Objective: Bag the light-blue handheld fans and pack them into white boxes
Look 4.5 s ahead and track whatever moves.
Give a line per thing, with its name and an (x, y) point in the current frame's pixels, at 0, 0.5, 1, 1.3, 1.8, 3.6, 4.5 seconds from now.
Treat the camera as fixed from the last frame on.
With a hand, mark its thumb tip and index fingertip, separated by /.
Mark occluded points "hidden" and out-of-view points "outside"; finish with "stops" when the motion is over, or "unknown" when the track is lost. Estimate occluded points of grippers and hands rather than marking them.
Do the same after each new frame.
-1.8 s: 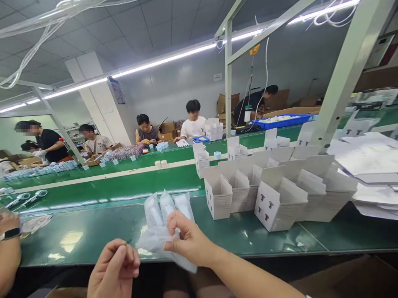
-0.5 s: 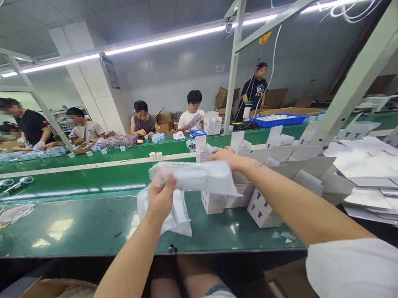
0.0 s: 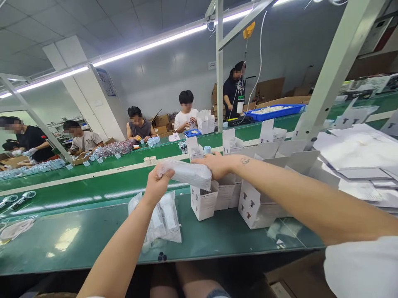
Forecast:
bagged light-blue fan: (185, 174) (211, 175) hidden hidden hidden hidden hidden
bagged light-blue fan: (170, 217) (170, 217) (170, 217) (170, 217) (170, 217) (211, 194) hidden
white product box: (204, 200) (204, 200) (203, 197) (182, 172) (171, 161) (180, 157) (180, 157)
white product box: (225, 194) (225, 194) (225, 194) (225, 194) (207, 181) hidden (149, 161)
left hand: (172, 169)/(172, 166) (204, 179)/(206, 172) (203, 203)/(203, 198) (178, 174)/(178, 176) (170, 161)/(173, 160) (199, 192)/(205, 183) (154, 165)/(153, 166)
right hand: (211, 181)/(191, 165) (211, 178)/(198, 176) (207, 178)/(195, 169) (219, 165)/(203, 158) (206, 163)/(215, 163) unknown

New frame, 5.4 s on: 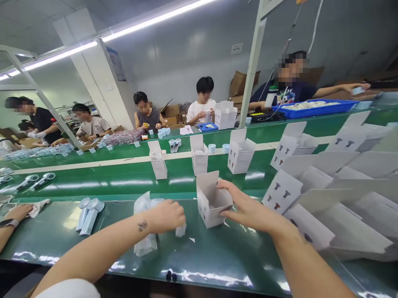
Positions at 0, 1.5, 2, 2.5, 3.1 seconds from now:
bagged light-blue fan: (144, 225) (144, 225) (144, 225) (148, 228) (183, 199)
white product box: (213, 201) (179, 198) (129, 164) (130, 168) (130, 168)
white product box: hidden hidden hidden (231, 212) (197, 226)
left hand: (170, 221)/(177, 222) (167, 194)/(170, 194) (133, 165)/(132, 163) (144, 230)/(160, 230) (167, 205)/(156, 185)

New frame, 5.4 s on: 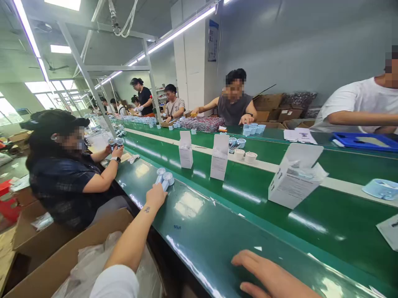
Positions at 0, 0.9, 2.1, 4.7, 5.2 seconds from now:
light-blue handheld fan: (166, 182) outside outside hidden outside
translucent bubble bag: hidden hidden (231, 263) (224, 255) (184, 283)
left hand: (165, 192)/(161, 189) (115, 277)/(110, 287) (244, 261)/(225, 242) (222, 218)/(214, 207) (178, 262)/(170, 275)
right hand: (245, 285)/(231, 269) outside/(155, 291) outside/(267, 274) unknown

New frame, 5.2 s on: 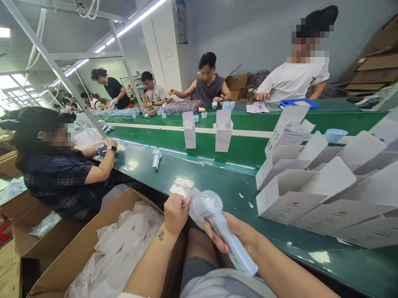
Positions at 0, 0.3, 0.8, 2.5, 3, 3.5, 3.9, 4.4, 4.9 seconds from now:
white product box: (298, 195) (298, 195) (298, 195) (298, 195) (298, 195) (298, 195) (291, 194) (277, 191) (261, 200)
light-blue handheld fan: (223, 229) (216, 239) (219, 224) (213, 192) (212, 162) (261, 147) (309, 157) (277, 147) (270, 155)
translucent bubble bag: (195, 207) (195, 200) (204, 193) (200, 185) (213, 165) (256, 146) (306, 153) (274, 144) (267, 152)
left hand: (189, 197)/(185, 207) (196, 210)/(191, 217) (197, 190)/(196, 196) (196, 180)/(202, 180) (207, 155)/(202, 145) (243, 138)/(236, 138) (279, 145)/(285, 144) (266, 130)/(263, 128) (261, 130)/(247, 128)
right hand: (231, 221)/(207, 230) (220, 236)/(199, 232) (207, 227)/(210, 202) (205, 188)/(201, 184) (224, 154)/(225, 155) (337, 168)/(347, 172) (334, 166)/(337, 177) (277, 192)/(290, 176) (273, 204)/(270, 173)

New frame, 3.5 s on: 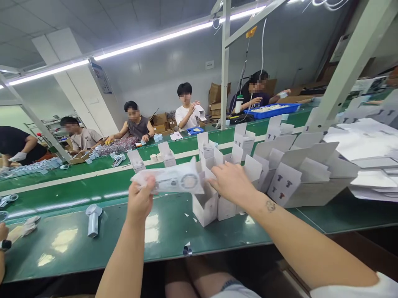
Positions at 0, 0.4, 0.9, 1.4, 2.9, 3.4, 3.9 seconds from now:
white product box: (205, 204) (204, 204) (197, 205) (189, 220) (136, 177) (124, 173) (134, 171)
light-blue handheld fan: (171, 180) (194, 179) (182, 175) (178, 185) hidden hidden hidden
translucent bubble bag: (168, 180) (192, 178) (180, 174) (175, 183) hidden hidden hidden
light-blue handheld fan: (93, 219) (93, 219) (93, 219) (93, 219) (93, 219) (92, 224) (90, 230)
left hand: (157, 179)/(155, 178) (179, 176)/(180, 175) (172, 166)/(169, 165) (164, 170)/(159, 169) (131, 184)/(132, 185) (117, 175)/(120, 172) (103, 228)/(101, 232)
right hand: (212, 177)/(217, 178) (210, 177)/(215, 183) (196, 208)/(199, 191) (195, 222)/(187, 195) (178, 231)/(176, 232) unknown

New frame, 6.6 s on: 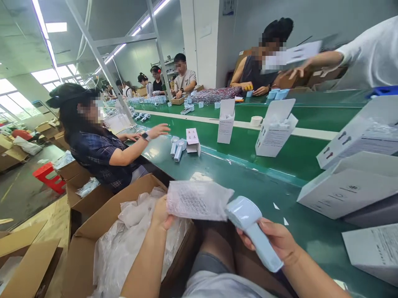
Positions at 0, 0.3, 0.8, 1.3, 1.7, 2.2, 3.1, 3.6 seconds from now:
white product box: (348, 189) (348, 189) (348, 189) (348, 189) (348, 189) (348, 189) (228, 166) (230, 176)
light-blue handheld fan: (254, 230) (234, 238) (237, 229) (245, 243) (246, 193) (205, 161) (207, 131) (211, 144)
translucent bubble bag: (198, 200) (199, 184) (212, 180) (214, 200) (227, 187) (205, 159) (207, 129) (212, 142)
left hand: (180, 197)/(177, 197) (214, 203)/(216, 204) (210, 195)/(209, 204) (232, 234)/(241, 240) (219, 174)/(218, 181) (209, 166)/(200, 152) (191, 124)/(188, 127) (199, 136)/(196, 140)
right hand: (265, 229)/(244, 227) (251, 244)/(211, 204) (233, 227)/(221, 212) (237, 219)/(239, 221) (235, 182)/(246, 187) (199, 139)/(204, 142) (228, 134)/(226, 125) (228, 168)/(252, 149)

